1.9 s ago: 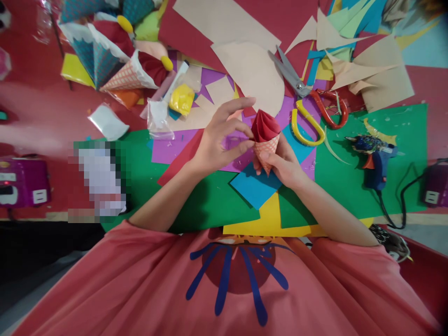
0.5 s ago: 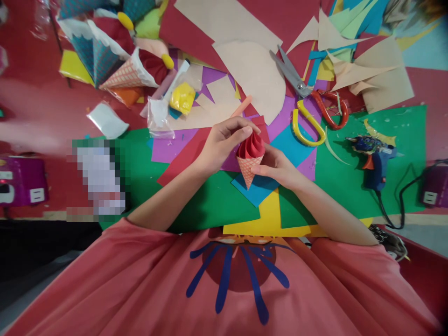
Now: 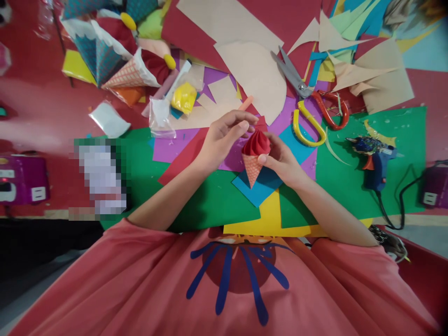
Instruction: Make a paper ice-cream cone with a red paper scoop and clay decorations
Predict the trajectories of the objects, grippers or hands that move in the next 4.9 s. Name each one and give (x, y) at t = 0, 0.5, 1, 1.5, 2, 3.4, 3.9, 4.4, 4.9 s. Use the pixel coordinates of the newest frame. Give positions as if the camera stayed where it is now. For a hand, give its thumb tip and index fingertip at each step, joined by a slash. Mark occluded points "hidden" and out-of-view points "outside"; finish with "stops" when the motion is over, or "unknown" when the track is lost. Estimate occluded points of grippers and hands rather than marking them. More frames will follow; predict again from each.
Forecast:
orange checked paper cone with red paper scoop: (255, 156) (261, 145) (255, 142) (266, 140) (263, 141) (252, 146) (249, 158) stops
clear plastic bag of yellow clay: (184, 97) (184, 97) (184, 97) (184, 97) (184, 97) (184, 97) (185, 95) (227, 117) (247, 139)
left hand: (252, 124)/(256, 125) (259, 149)/(257, 120) (258, 145)/(258, 119) (257, 153)/(268, 113) (254, 136)/(255, 119) (241, 130)/(248, 118) (194, 109)/(181, 83) (234, 130)/(224, 103) (250, 151)/(251, 131)
right hand: (257, 155)/(252, 139) (264, 142)/(261, 128) (259, 152)/(264, 123) (252, 156)/(256, 134) (255, 153)/(260, 130) (252, 154)/(263, 119) unknown

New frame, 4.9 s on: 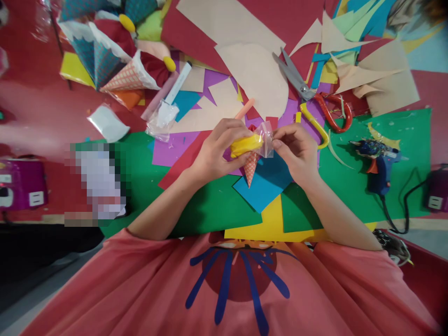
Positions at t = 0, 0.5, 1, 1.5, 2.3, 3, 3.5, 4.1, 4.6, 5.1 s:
orange checked paper cone with red paper scoop: (251, 161) (251, 161) (251, 161) (251, 161) (251, 161) (251, 161) (251, 161) (251, 161) (253, 163) (238, 122)
clear plastic bag of yellow clay: (249, 144) (246, 149) (245, 147) (245, 147) (242, 152) (235, 143) (228, 134) (196, 107) (193, 104) (193, 104)
small piece of yellow clay: hidden hidden hidden hidden (260, 154) (287, 141) (322, 123) (302, 127) (292, 143) (288, 142)
left hand: (251, 155)/(252, 135) (258, 163)/(257, 139) (254, 156)/(252, 137) (253, 153)/(251, 143) (256, 158)/(254, 155) (247, 146)/(243, 139) (236, 135)/(230, 126) (197, 109)/(190, 83) (265, 185)/(275, 154) (241, 138)/(242, 104)
right hand: (271, 140)/(270, 142) (264, 146)/(264, 148) (263, 150)/(264, 150) (257, 154)/(256, 144) (251, 160)/(252, 149) (280, 141)/(280, 135) (318, 114)/(305, 119) (301, 120)/(294, 128) (298, 108)/(289, 145) (288, 111)/(276, 138)

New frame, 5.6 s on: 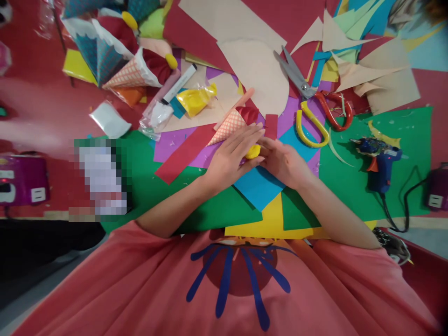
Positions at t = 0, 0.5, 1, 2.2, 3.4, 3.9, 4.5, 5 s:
small piece of yellow clay: (253, 151) (256, 162) (269, 150) (254, 157) stops
left hand: (263, 164)/(269, 133) (261, 166)/(272, 153) (260, 162)/(273, 131) (265, 166)/(277, 140) (262, 164)/(269, 148) (260, 164)/(271, 148) (263, 166)/(269, 150) (262, 164)/(268, 150)
right hand: (268, 138)/(251, 146) (258, 159)/(251, 161) (262, 150)/(269, 148) (256, 157)/(250, 138) (260, 147)/(248, 156) (262, 154)/(251, 158) (262, 154)/(249, 155) (260, 147)/(250, 154)

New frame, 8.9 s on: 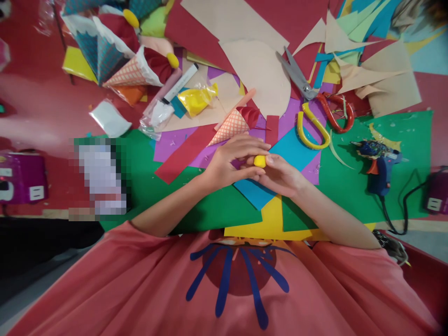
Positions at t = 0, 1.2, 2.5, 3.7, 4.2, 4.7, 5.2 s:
small piece of yellow clay: (260, 161) (259, 162) (250, 156) hidden (259, 157) (265, 160) (252, 160)
left hand: (267, 175)/(272, 155) (267, 176)/(272, 155) (227, 127)/(272, 140) (232, 132)/(268, 143) (232, 135)/(268, 142) (230, 129)/(265, 135) (223, 125)/(264, 133)
right hand: (265, 157)/(252, 160) (265, 157)/(251, 162) (249, 176)/(236, 147) (254, 198)/(241, 163) (262, 193)/(253, 159) (267, 192)/(259, 164) (260, 190)/(249, 161)

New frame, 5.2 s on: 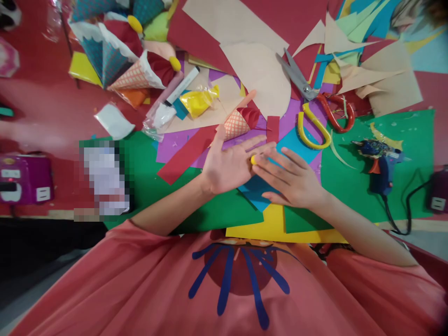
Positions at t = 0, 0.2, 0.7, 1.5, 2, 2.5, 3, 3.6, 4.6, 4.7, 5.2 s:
orange checked paper cone with red paper scoop: (238, 122) (238, 122) (238, 122) (238, 122) (238, 122) (238, 122) (238, 122) (238, 122) (238, 122) (240, 127) (266, 163)
small piece of yellow clay: (253, 161) (262, 153) (261, 157) (261, 155) (254, 162) (250, 164) (257, 155) (261, 155) (284, 133) (289, 135) (293, 129)
left hand: (225, 125)/(265, 134) (227, 126)/(267, 134) (228, 128)/(270, 135) (232, 130)/(270, 134) (235, 129)/(270, 139) (241, 126)/(272, 145) (233, 123)/(267, 141) (261, 147)/(270, 156) (250, 137)/(236, 105) (249, 137)/(240, 114) (277, 178)/(265, 146)
right hand: (261, 190)/(251, 161) (262, 184)/(254, 154) (269, 186)/(263, 155) (262, 183)/(254, 153) (257, 193)/(242, 168) (251, 197)/(235, 173) (261, 172)/(252, 150) (257, 167)/(252, 139) (291, 130)/(275, 127) (301, 121)/(277, 134) (301, 122)/(282, 122)

